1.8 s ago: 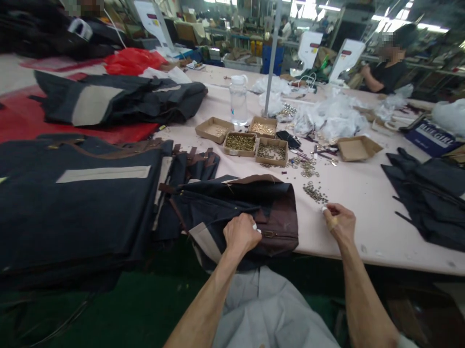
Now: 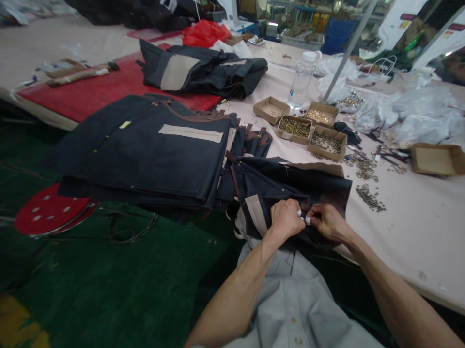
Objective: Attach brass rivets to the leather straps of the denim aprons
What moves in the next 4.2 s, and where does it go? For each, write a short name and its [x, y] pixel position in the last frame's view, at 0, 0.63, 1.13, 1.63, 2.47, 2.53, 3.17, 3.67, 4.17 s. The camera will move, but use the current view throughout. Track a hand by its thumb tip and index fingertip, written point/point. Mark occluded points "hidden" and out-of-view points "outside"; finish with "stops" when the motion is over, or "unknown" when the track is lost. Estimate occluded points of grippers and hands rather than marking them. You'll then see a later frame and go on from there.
dark denim apron with brown leather panel and beige strip: [291, 193] [289, 192] [290, 205] [304, 229] [426, 265] [445, 256] [395, 183] [306, 214] [296, 206]
left hand: [297, 220]/[300, 213] [295, 218]/[299, 212] [244, 224]/[236, 220] [240, 224]/[235, 216] unknown
right hand: [314, 221]/[309, 221] [310, 219]/[311, 215] [325, 256]/[319, 239] [372, 297]/[361, 295] unknown

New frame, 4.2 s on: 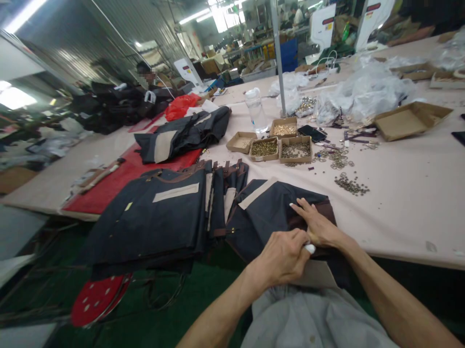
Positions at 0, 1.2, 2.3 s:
left hand: [308, 251]/[310, 247] [281, 250]/[277, 215] [294, 200]/[298, 197]
right hand: [298, 235]/[292, 205] [318, 221]/[311, 210] [315, 199]/[311, 198]

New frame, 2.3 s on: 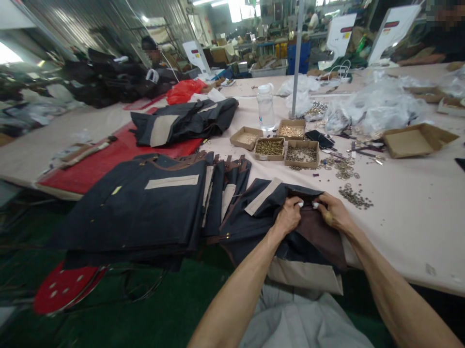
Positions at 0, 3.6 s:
dark denim apron with brown leather panel and beige strip: [285, 227] [275, 223]
right hand: [320, 207]/[315, 205] [370, 206]/[368, 205]

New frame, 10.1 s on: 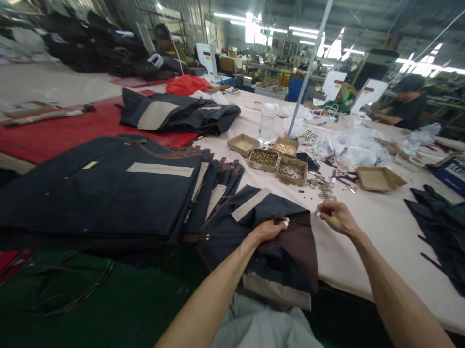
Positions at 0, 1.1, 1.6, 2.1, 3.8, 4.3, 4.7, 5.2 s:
dark denim apron with brown leather panel and beige strip: [263, 240] [265, 244] [262, 248] [270, 246] [270, 247] [273, 245] [272, 244] [269, 246]
left hand: [287, 224]/[289, 229] [290, 227]/[288, 222] [280, 205]/[280, 206] [288, 213]/[281, 211] unknown
right hand: [321, 215]/[319, 214] [293, 223]/[291, 221] [287, 225]/[278, 221] [288, 223]/[282, 218] [293, 221]/[284, 218] [294, 224]/[287, 222] [299, 219]/[295, 216] [293, 227]/[290, 225]

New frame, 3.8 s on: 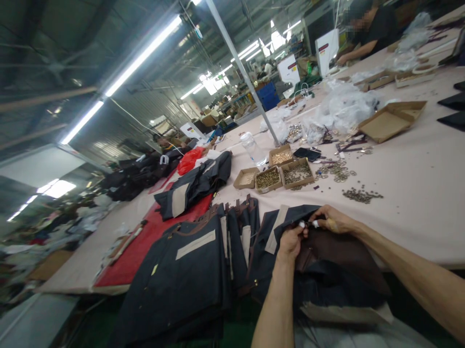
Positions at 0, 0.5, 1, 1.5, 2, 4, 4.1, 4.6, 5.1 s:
right hand: [320, 224]/[311, 224] [323, 227]/[315, 228] [324, 219]/[320, 217] [322, 231]/[320, 229] [331, 227]/[328, 226] [327, 228]/[325, 231] [326, 229]/[323, 229] [320, 229]/[320, 230] [321, 225]/[322, 225]

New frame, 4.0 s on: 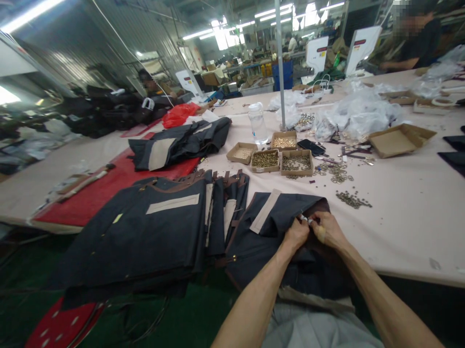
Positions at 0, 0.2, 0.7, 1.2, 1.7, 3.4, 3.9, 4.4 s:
right hand: [313, 222]/[310, 224] [313, 222]/[309, 222] [309, 221]/[308, 222] [310, 218]/[309, 218] [303, 220]/[299, 216] [318, 220]/[314, 217] [374, 204]/[371, 202] [374, 210]/[373, 210]

